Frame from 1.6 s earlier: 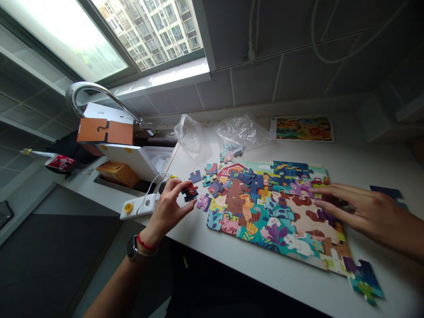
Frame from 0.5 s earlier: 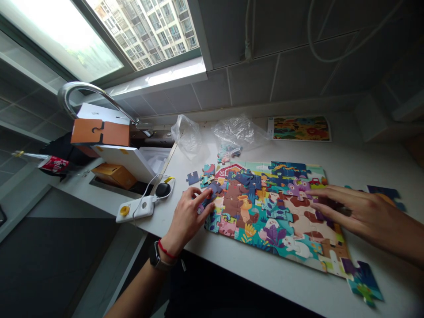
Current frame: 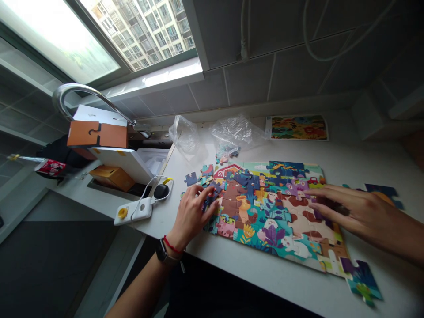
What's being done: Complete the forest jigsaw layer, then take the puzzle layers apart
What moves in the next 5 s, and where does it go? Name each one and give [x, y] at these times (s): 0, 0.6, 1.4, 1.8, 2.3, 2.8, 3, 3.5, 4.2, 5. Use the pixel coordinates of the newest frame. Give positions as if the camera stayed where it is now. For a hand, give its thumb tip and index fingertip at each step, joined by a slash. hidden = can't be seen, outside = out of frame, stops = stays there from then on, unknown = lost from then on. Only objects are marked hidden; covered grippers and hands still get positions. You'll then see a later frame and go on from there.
left hand: [216, 201]/[214, 189] [202, 203]/[216, 194] [215, 212]/[222, 203] [212, 212]/[222, 207] [206, 209]/[221, 208] [200, 196]/[212, 192] [202, 198]/[214, 191] [208, 215]/[216, 207] [206, 212]/[214, 201] [208, 207]/[217, 198]
right hand: [317, 203]/[304, 196] [316, 203]/[303, 194] [316, 204]/[301, 193] [314, 203]/[300, 191] [313, 204]/[298, 192] [279, 227]/[266, 225] [248, 243]/[236, 239] [231, 236]/[218, 218] [228, 239]/[216, 219] [227, 237]/[216, 219]

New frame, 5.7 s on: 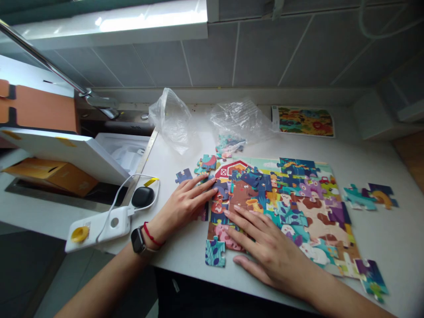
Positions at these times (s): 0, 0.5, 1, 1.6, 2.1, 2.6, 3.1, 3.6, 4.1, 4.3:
left hand: [205, 200]/[218, 191] [208, 200]/[215, 194] [207, 202]/[219, 195] [206, 202]/[220, 196] [208, 202]/[219, 194] [218, 226]/[225, 201] stops
right hand: [238, 253]/[224, 230] [238, 250]/[225, 230] [238, 250]/[225, 231] [238, 250]/[225, 230] [244, 240]/[231, 219] [248, 232]/[235, 218] [249, 224]/[243, 204] [276, 204]/[265, 194] [268, 216]/[255, 212] [249, 235]/[235, 225]

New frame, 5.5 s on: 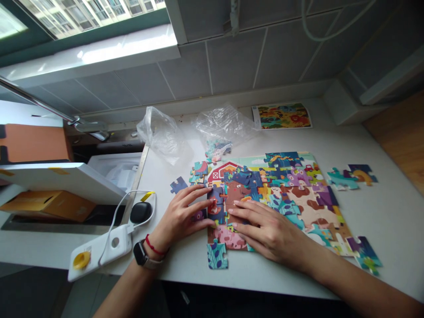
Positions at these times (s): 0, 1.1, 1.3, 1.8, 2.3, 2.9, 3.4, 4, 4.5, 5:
left hand: [214, 222]/[215, 201] [214, 221]/[216, 196] [215, 226]/[218, 199] [215, 216]/[218, 200] [216, 222]/[217, 200] [214, 221]/[218, 200] [214, 221]/[218, 200] [216, 222]/[215, 191] [216, 226]/[212, 188] [216, 225]/[215, 192]
right hand: [243, 231]/[230, 225] [238, 240]/[225, 222] [239, 240]/[225, 223] [241, 237]/[228, 227] [243, 231]/[228, 216] [244, 229]/[232, 213] [249, 227]/[235, 215] [249, 226]/[236, 220] [248, 226]/[236, 221] [250, 218]/[236, 212]

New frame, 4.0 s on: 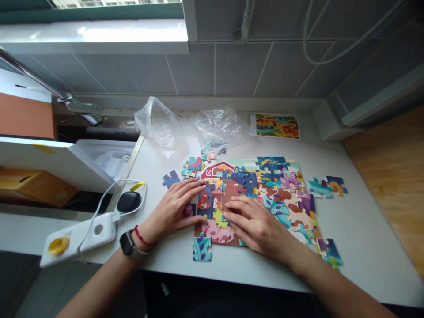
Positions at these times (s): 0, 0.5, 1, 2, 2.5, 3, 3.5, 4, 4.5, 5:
dark blue puzzle piece with red animal: [205, 202] [205, 201] [205, 201] [208, 198] [209, 194] [209, 192] stops
left hand: [204, 217]/[207, 187] [204, 220]/[205, 184] [204, 220]/[207, 188] [207, 215]/[208, 192] [208, 208]/[210, 189] [209, 205]/[210, 185] [209, 207]/[210, 188] [208, 204]/[212, 189] [208, 196]/[212, 179] [212, 194]/[216, 175]
right hand: [235, 222]/[223, 216] [234, 222]/[223, 217] [237, 215]/[224, 209] [235, 216]/[223, 210] [235, 218]/[222, 212] [234, 221]/[222, 215] [233, 220]/[221, 214] [235, 221]/[221, 214] [235, 221]/[221, 212] [231, 221]/[217, 202]

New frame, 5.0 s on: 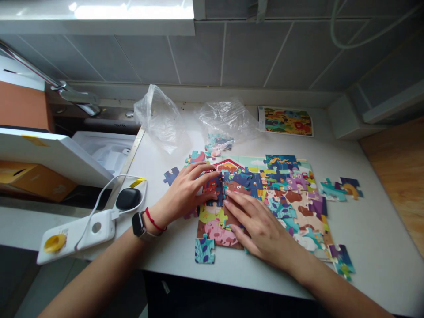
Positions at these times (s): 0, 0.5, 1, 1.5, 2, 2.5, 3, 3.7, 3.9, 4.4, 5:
dark teal puzzle piece: hidden hidden hidden hidden hidden hidden [171, 203] [173, 206] [171, 208] [173, 210] [289, 255]
left hand: [216, 194]/[220, 174] [216, 199]/[221, 179] [217, 198]/[221, 179] [216, 206]/[219, 179] [207, 203]/[213, 171] [203, 203]/[211, 173] [190, 181]/[194, 164] [169, 213]/[174, 197] [169, 212]/[170, 191] [172, 210]/[171, 196] [276, 246]/[270, 243]
right hand: [236, 223]/[222, 203] [235, 224]/[220, 202] [233, 227]/[220, 207] [249, 218]/[236, 207] [243, 228]/[229, 206] [238, 228]/[224, 207] [244, 243]/[233, 227] [251, 264]/[243, 263] [251, 263]/[242, 263] [252, 251]/[244, 255] [291, 240]/[278, 229]

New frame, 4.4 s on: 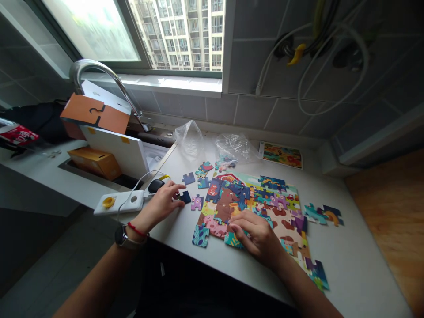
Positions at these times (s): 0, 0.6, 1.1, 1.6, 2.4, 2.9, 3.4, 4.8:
dark teal puzzle piece: [185, 197] [252, 220] [293, 191] [292, 189] [291, 184] stops
left hand: [184, 199]/[186, 190] [248, 221]/[248, 225] [271, 202]/[274, 194] [273, 198]/[278, 193] [271, 200]/[277, 189] [271, 199]/[279, 190] [266, 187]/[277, 185] [261, 188]/[267, 195]
right hand: [234, 226]/[229, 231] [259, 219]/[252, 213] [298, 186]/[295, 187] [292, 197]/[290, 189] [296, 192]/[289, 184] [292, 191]/[288, 186] stops

